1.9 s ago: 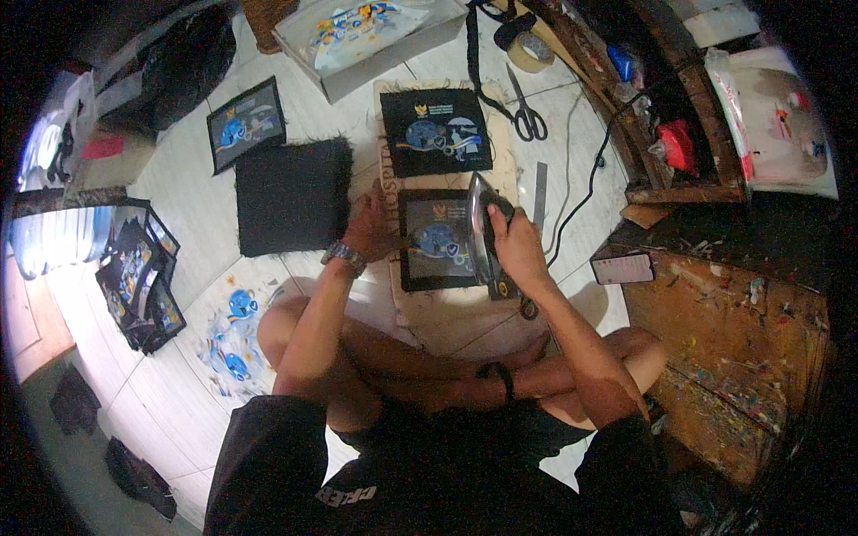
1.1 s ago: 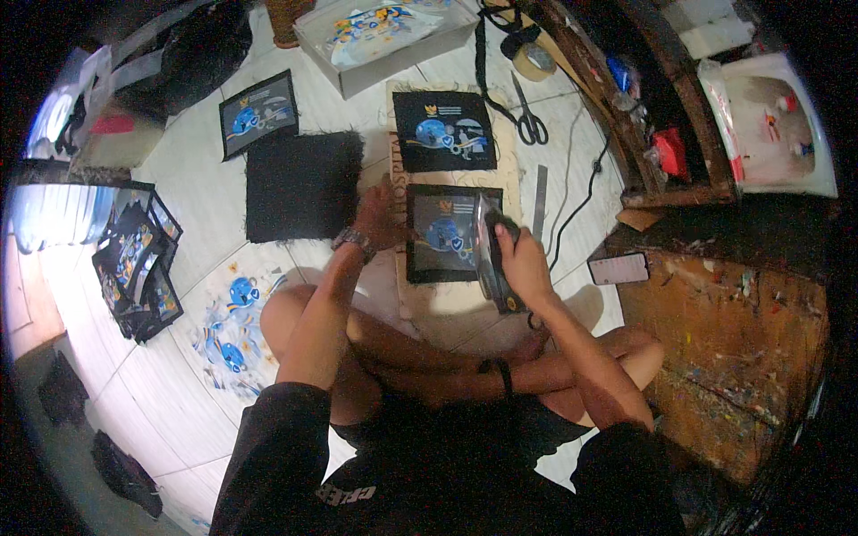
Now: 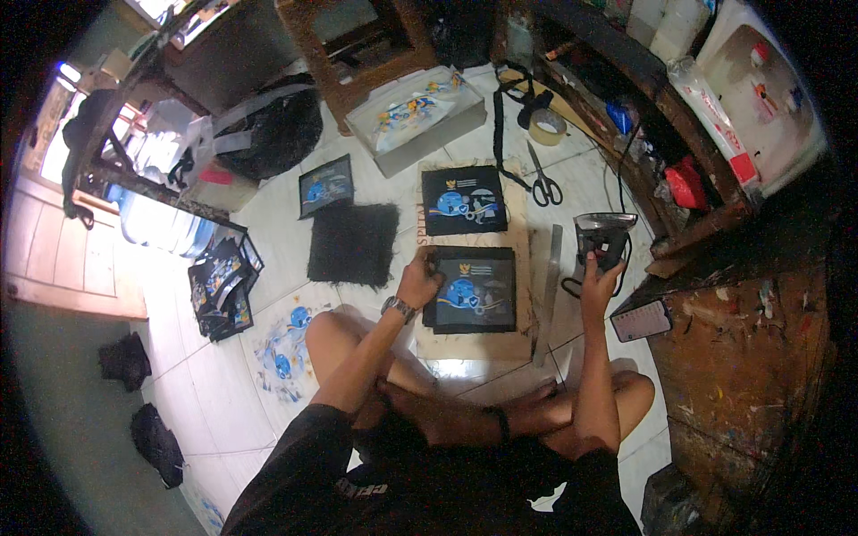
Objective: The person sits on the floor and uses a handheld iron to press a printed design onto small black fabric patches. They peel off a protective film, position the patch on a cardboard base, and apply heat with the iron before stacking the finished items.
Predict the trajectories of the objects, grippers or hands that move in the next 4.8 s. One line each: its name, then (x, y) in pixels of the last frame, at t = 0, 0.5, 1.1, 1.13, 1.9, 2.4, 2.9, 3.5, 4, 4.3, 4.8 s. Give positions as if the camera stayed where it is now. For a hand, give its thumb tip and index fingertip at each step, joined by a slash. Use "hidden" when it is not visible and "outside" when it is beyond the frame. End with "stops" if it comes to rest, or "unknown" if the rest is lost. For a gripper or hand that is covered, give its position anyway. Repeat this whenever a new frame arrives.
black patch covered with transfer film: (475, 289) (390, 266) (334, 136) (345, 138) (337, 186) stops
black fabric patch with blue print: (464, 200) (464, 200) (464, 200) (464, 200) (464, 200) (464, 200) (464, 200) (464, 200) (464, 200) (454, 186) (460, 177)
left hand: (435, 275)/(435, 260) (333, 254)/(333, 239) (263, 380)/(262, 374) (276, 392)/(272, 385) (342, 452)/(321, 447) (377, 384)/(370, 380) (346, 426)/(328, 415) (389, 261)/(386, 248) (431, 235)/(434, 231) (428, 214)/(429, 213) (428, 198)/(430, 198)
right hand: (589, 255)/(608, 252) (452, 268)/(451, 250) (361, 139)/(371, 133) (367, 140)/(379, 136) (371, 89)/(397, 53) (464, 142)/(473, 128) (494, 223)/(496, 203) (518, 271)/(526, 249) (528, 255)/(528, 249) (521, 244)/(521, 246) (512, 216)/(513, 218)

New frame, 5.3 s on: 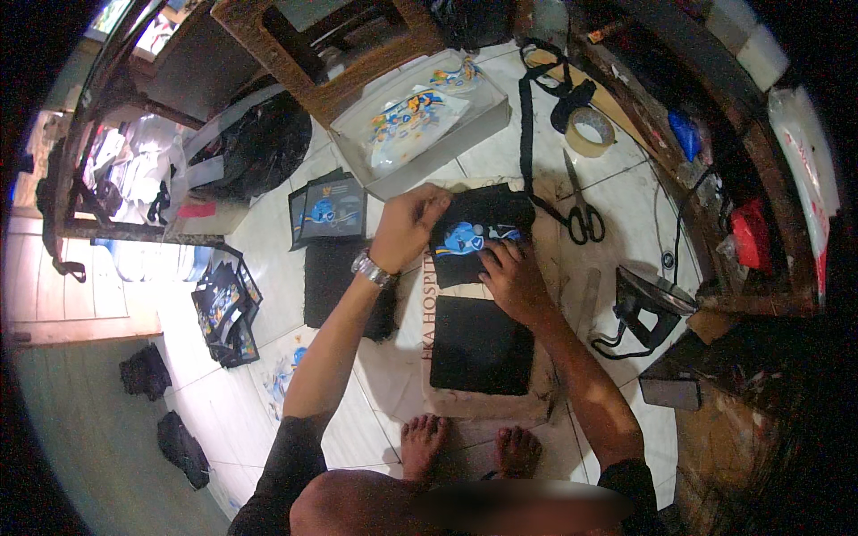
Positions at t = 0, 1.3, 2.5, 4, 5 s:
black fabric patch with blue print: (480, 230) (454, 214) (482, 242) stops
left hand: (441, 203)/(441, 198) (444, 273)/(427, 265) (430, 261)/(423, 248) (362, 407)/(369, 402) (346, 370)/(328, 356)
right hand: (480, 276)/(481, 256) (504, 212)/(491, 184) (526, 251)/(536, 252) (387, 423)/(390, 423) (455, 435)/(461, 428)

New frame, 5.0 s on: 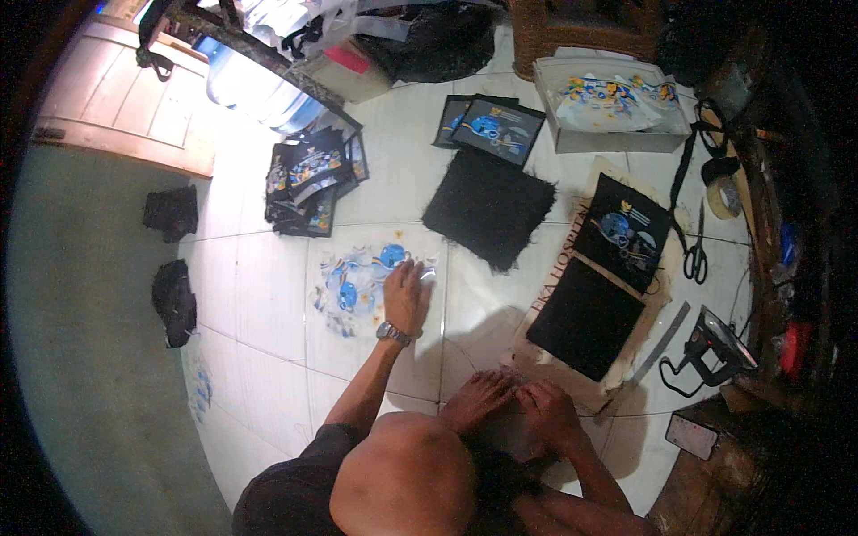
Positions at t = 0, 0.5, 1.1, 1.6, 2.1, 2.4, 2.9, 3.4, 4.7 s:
clear transfer film with blue design: (394, 257) (592, 323) (591, 320) (591, 321) (590, 325) (588, 322) (595, 329) stops
black smartphone: (692, 435) (692, 435) (692, 435) (692, 435) (692, 435) (692, 435) (692, 435) (677, 448) hidden
left hand: (428, 288)/(418, 266) (536, 355)/(547, 334) (531, 318)/(550, 288) (524, 314)/(546, 287) (518, 321)/(541, 295) (515, 318)/(537, 290) (517, 315)/(534, 283) (530, 311)/(538, 265) unknown
right hand: (520, 396)/(524, 392) (595, 349)/(605, 341) (665, 369)/(665, 364) (602, 357)/(620, 348) (600, 362)/(620, 348) (596, 354)/(615, 347) (656, 438)/(657, 436) (678, 454)/(683, 443) unknown

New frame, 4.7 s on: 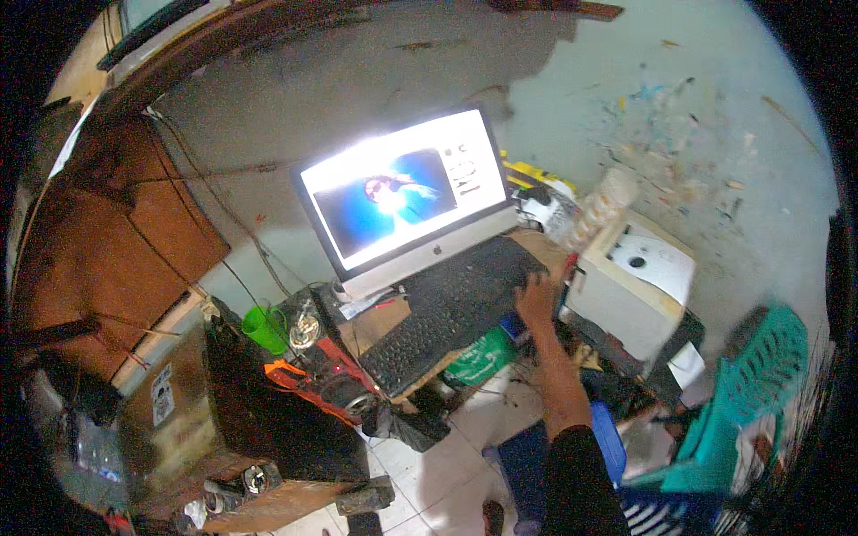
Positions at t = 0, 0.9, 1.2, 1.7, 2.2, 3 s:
black computer mouse: (532, 272) (516, 265) (514, 262) (519, 264) (518, 263) hidden
left hand: (322, 533)/(367, 533) (379, 535)/(421, 532) (386, 533)/(427, 531) (380, 528)/(423, 529) (382, 526)/(426, 524) (308, 530)/(271, 481)
right hand: (511, 291)/(529, 275) (511, 280)/(516, 265) (508, 276)/(513, 261) (514, 279)/(519, 265) (512, 277)/(517, 265) (445, 285)/(450, 264)

